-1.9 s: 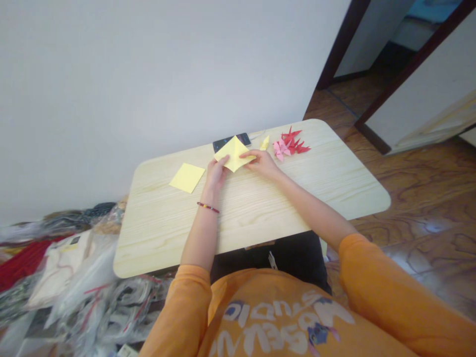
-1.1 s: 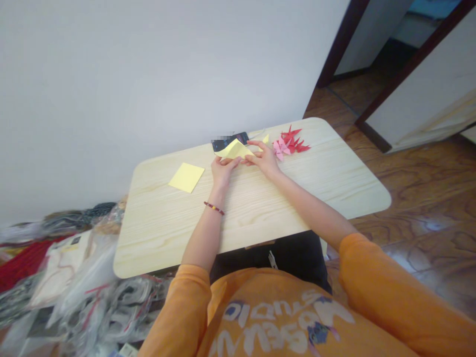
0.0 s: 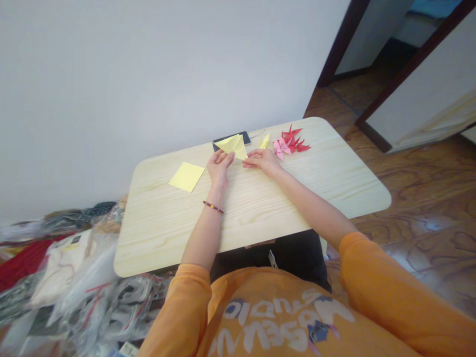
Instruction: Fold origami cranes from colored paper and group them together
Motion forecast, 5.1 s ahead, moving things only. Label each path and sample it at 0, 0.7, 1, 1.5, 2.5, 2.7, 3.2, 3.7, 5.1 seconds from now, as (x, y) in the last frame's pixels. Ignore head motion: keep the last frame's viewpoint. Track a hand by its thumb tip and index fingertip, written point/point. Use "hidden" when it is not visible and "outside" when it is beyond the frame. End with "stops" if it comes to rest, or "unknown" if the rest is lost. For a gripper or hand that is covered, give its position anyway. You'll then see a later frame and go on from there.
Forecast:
left hand: (233, 152)/(225, 150) (213, 149)/(212, 149) (207, 149)/(210, 150) (224, 154)/(224, 151) (233, 159)/(232, 153) (233, 157)/(232, 156) (237, 164)/(238, 160) (235, 165)/(238, 161) (233, 164)/(240, 157)
right hand: (242, 161)/(247, 156) (241, 162)/(245, 157) (244, 160)/(248, 156) (244, 155)/(246, 153) (247, 156)/(244, 152) (247, 152)/(248, 152) (248, 153)/(248, 152) (251, 158)/(247, 155) (250, 159)/(247, 158)

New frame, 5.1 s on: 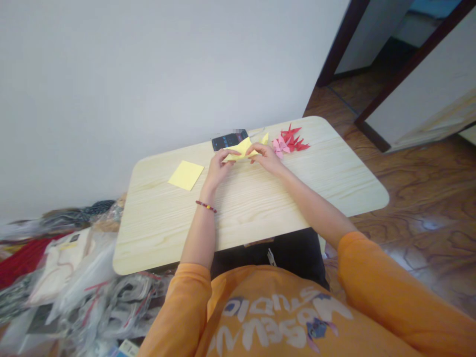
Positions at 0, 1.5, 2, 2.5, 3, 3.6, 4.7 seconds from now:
left hand: (233, 162)/(239, 155) (234, 153)/(232, 150) (236, 153)/(233, 150) (242, 156)/(238, 152) (243, 157)/(232, 141) (244, 156)/(237, 153) (245, 156)/(242, 152)

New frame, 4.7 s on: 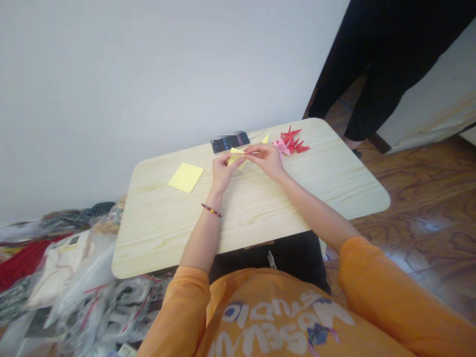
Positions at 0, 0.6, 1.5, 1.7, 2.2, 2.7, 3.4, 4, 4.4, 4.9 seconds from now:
yellow origami paper: (237, 156) (239, 158) (241, 163) (241, 163) (244, 164) (246, 164) (247, 159) (246, 154) (250, 160) (252, 161)

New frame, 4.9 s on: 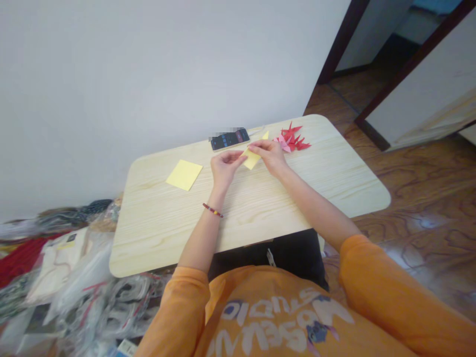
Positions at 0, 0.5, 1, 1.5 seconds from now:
left hand: (247, 156)/(243, 153) (248, 157)/(243, 153) (246, 155)/(240, 148) (248, 154)/(239, 143)

